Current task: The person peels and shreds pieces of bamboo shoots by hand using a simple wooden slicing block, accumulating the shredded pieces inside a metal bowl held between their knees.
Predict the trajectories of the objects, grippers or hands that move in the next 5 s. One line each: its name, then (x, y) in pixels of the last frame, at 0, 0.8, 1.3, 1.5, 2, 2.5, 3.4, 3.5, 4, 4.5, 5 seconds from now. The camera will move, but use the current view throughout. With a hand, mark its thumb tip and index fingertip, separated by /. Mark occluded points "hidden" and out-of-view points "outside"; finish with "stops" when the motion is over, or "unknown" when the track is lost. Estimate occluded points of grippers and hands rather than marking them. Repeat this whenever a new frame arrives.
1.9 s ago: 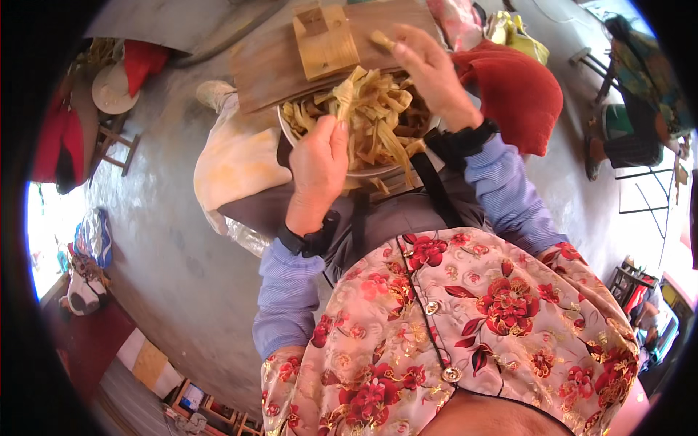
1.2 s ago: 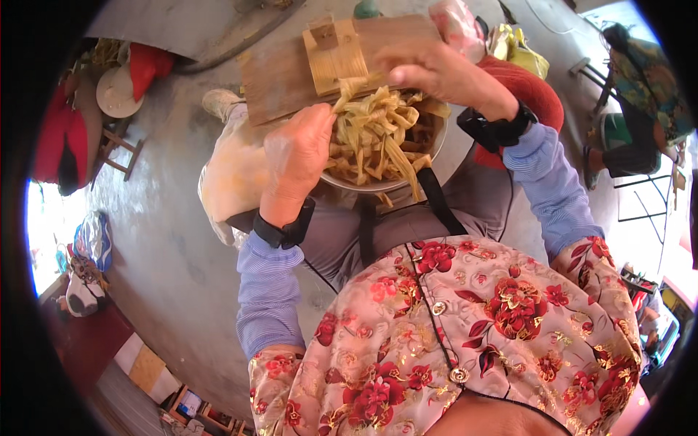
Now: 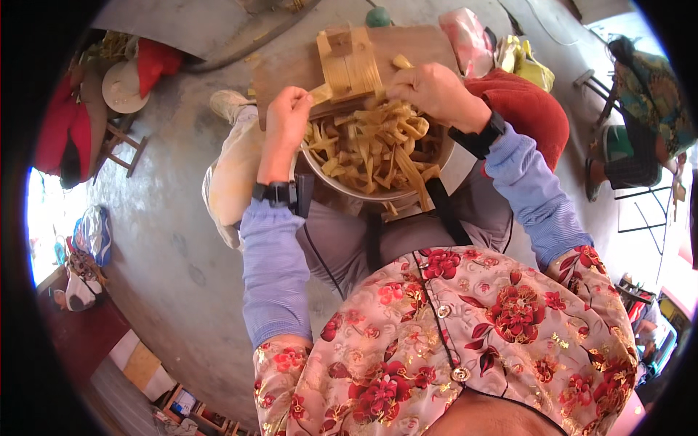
short yellow bamboo shoot strip: (321, 94) (389, 110) (384, 119) (387, 121) (385, 125) (390, 118) (404, 132) (405, 134) (407, 128) (379, 122) (367, 90)
left hand: (309, 94)/(307, 97) (376, 117)/(386, 117) (384, 137)/(388, 132) (369, 131)/(373, 114) (381, 133)/(376, 115) (381, 129)/(391, 126) (392, 128)/(391, 123) (394, 132)/(392, 124) (399, 125)/(390, 111) (366, 120)/(382, 110) (344, 95)/(350, 91)
right hand: (393, 91)/(401, 88) (378, 101)/(374, 116) (387, 116)/(390, 111) (379, 117)/(385, 130) (376, 130)/(373, 132) (390, 109)/(388, 111) (410, 128)/(403, 125) (413, 128)/(406, 124) (429, 142)/(432, 132) (418, 111)/(415, 83) (383, 77)/(380, 76)

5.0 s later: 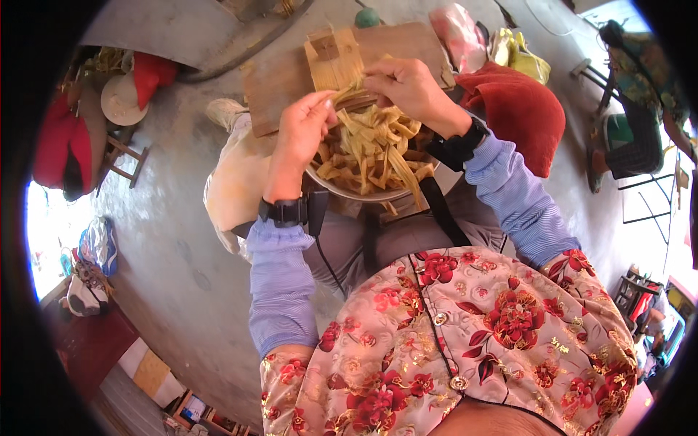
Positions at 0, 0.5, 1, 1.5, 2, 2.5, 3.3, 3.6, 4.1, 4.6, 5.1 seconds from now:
short yellow bamboo shoot strip: (349, 95) (341, 71) (303, 71) (277, 77) stops
long yellow bamboo shoot strip: hidden hidden hidden (396, 164) (489, 359) (378, 146) (386, 130) (394, 147) (387, 136) (381, 128) (366, 132)
left hand: (331, 101)/(337, 97) (320, 74)/(325, 72) (296, 72)/(292, 68) (328, 113)/(315, 96) (355, 342)/(426, 225) (403, 190)/(404, 197) (404, 159)/(409, 138) (387, 161)/(392, 154) (395, 135)/(383, 106) (367, 120)/(377, 124) (350, 154)/(347, 149)
right hand: (367, 81)/(364, 79) (367, 63)/(366, 58) (401, 84)/(399, 80) (414, 172)/(394, 170) (480, 325)/(451, 336) (394, 178)/(389, 152) (398, 138)/(383, 127) (403, 145)/(401, 141) (380, 139)/(368, 139) (388, 120)/(388, 118) (395, 120)/(389, 86)

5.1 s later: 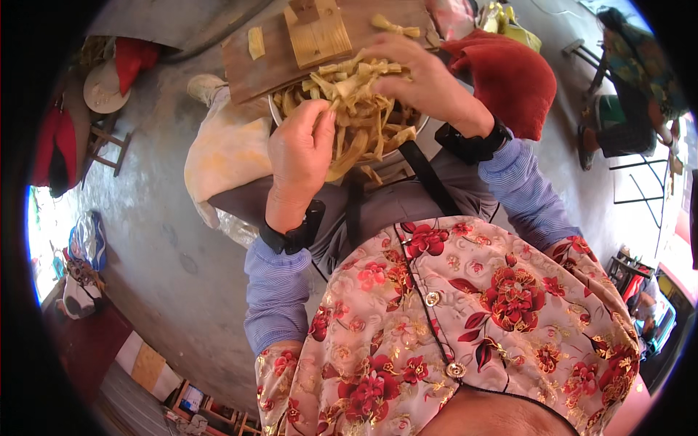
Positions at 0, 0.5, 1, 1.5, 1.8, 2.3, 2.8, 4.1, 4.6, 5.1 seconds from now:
long yellow bamboo shoot strip: (347, 93) (327, 75) (318, 42) (323, 64) (366, 82) (356, 54) (366, 75) (347, 88) (321, 41) (305, 71)
left hand: (330, 115)/(326, 110) (329, 90)/(327, 87) (300, 49)/(305, 47) (318, 60)/(317, 64) (352, 111)/(367, 107) (333, 53)/(350, 41) (348, 82)/(357, 67) (336, 98)/(335, 89) (305, 48)/(308, 48) (295, 61)/(293, 64)
right hand: (377, 79)/(370, 46) (348, 88)/(328, 67) (343, 31)/(340, 30) (338, 59)/(340, 49) (346, 36)/(349, 32) (340, 51)/(334, 68) (361, 84)/(357, 84) (370, 41)/(358, 37) (340, 31)/(340, 33) (340, 54)/(339, 51)

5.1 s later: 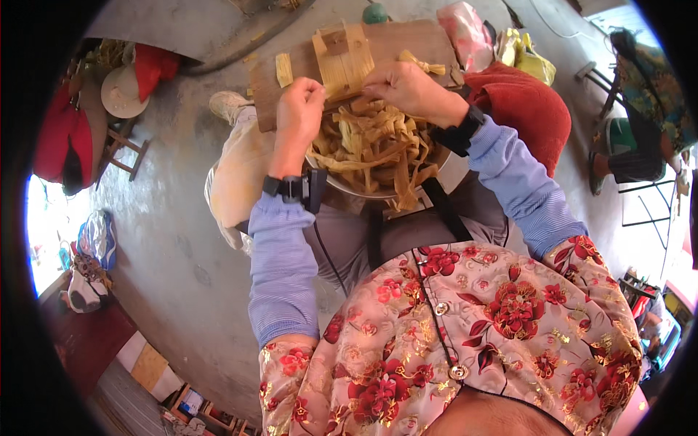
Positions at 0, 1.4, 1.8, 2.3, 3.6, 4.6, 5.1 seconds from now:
long yellow bamboo shoot strip: (333, 100) (392, 114) (394, 120) (390, 131) (389, 127) (344, 72) (359, 100)
left hand: (322, 88)/(320, 91) (378, 130)/(380, 124) (402, 132)/(399, 106) (385, 137)/(398, 147) (372, 135)/(370, 132) (327, 74)/(327, 69) (363, 86)/(367, 85)
right hand: (368, 86)/(366, 83) (397, 115)/(398, 112) (390, 128)/(383, 128) (393, 108)/(397, 102) (423, 130)/(416, 118) (369, 63)/(367, 58) (390, 107)/(380, 94)

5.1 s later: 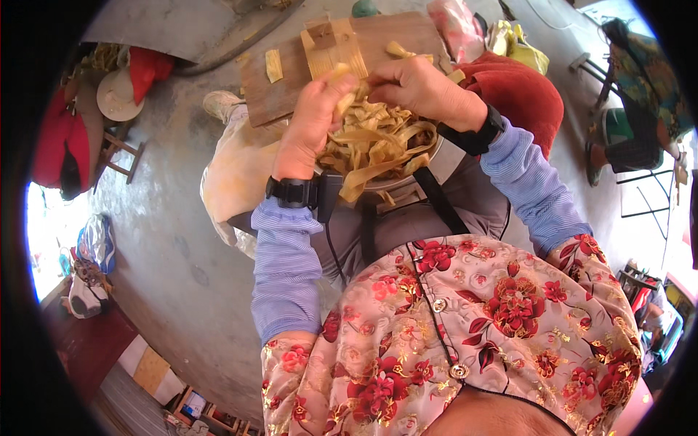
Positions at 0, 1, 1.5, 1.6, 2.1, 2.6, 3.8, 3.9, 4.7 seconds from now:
long yellow bamboo shoot strip: (344, 93) (402, 121) (405, 157) (400, 161) (385, 93) (386, 115) (383, 123) (384, 123) (353, 94)
left hand: (347, 79)/(352, 78) (363, 148)/(366, 111) (375, 136)/(383, 143) (370, 134)/(380, 138) (390, 120)/(397, 101) (372, 126)/(372, 115) (374, 131)/(383, 129) (376, 131)/(384, 129) (335, 105)/(333, 99)
right hand: (374, 98)/(365, 86) (458, 62)/(493, 67) (412, 158)/(388, 172) (400, 166)/(374, 181) (390, 96)/(382, 86) (378, 113)/(378, 125) (394, 119)/(395, 109) (396, 121)/(398, 112) (380, 79)/(385, 93)

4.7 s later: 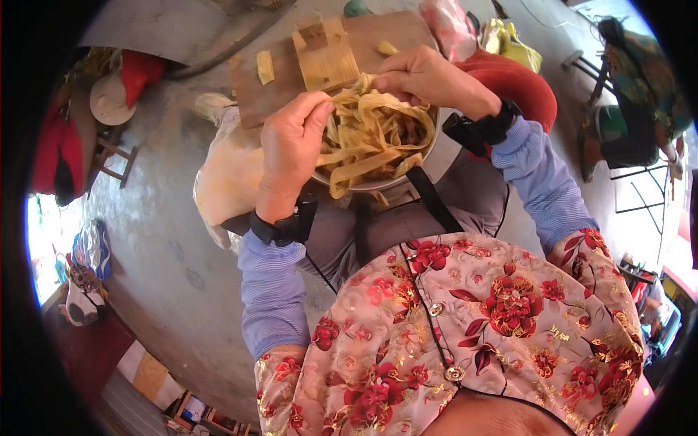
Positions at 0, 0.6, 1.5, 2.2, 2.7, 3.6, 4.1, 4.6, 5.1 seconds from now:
long yellow bamboo shoot strip: (349, 94) (331, 66) (310, 229) (366, 96) (375, 112) (364, 104) (353, 99) (324, 60) (361, 117)
left hand: (331, 106)/(328, 99) (312, 69)/(312, 69) (357, 354)/(374, 277) (372, 122)/(373, 118) (371, 126)/(372, 102) (355, 124)/(350, 123) (345, 106)/(346, 111) (313, 71)/(311, 71) (349, 105)/(361, 109)
right hand: (377, 79)/(381, 92) (360, 56)/(369, 61) (432, 294)/(431, 276) (373, 93)/(384, 94) (371, 112)/(359, 113) (405, 63)/(400, 49) (370, 93)/(367, 95) (350, 61)/(349, 55) (340, 83)/(337, 73)

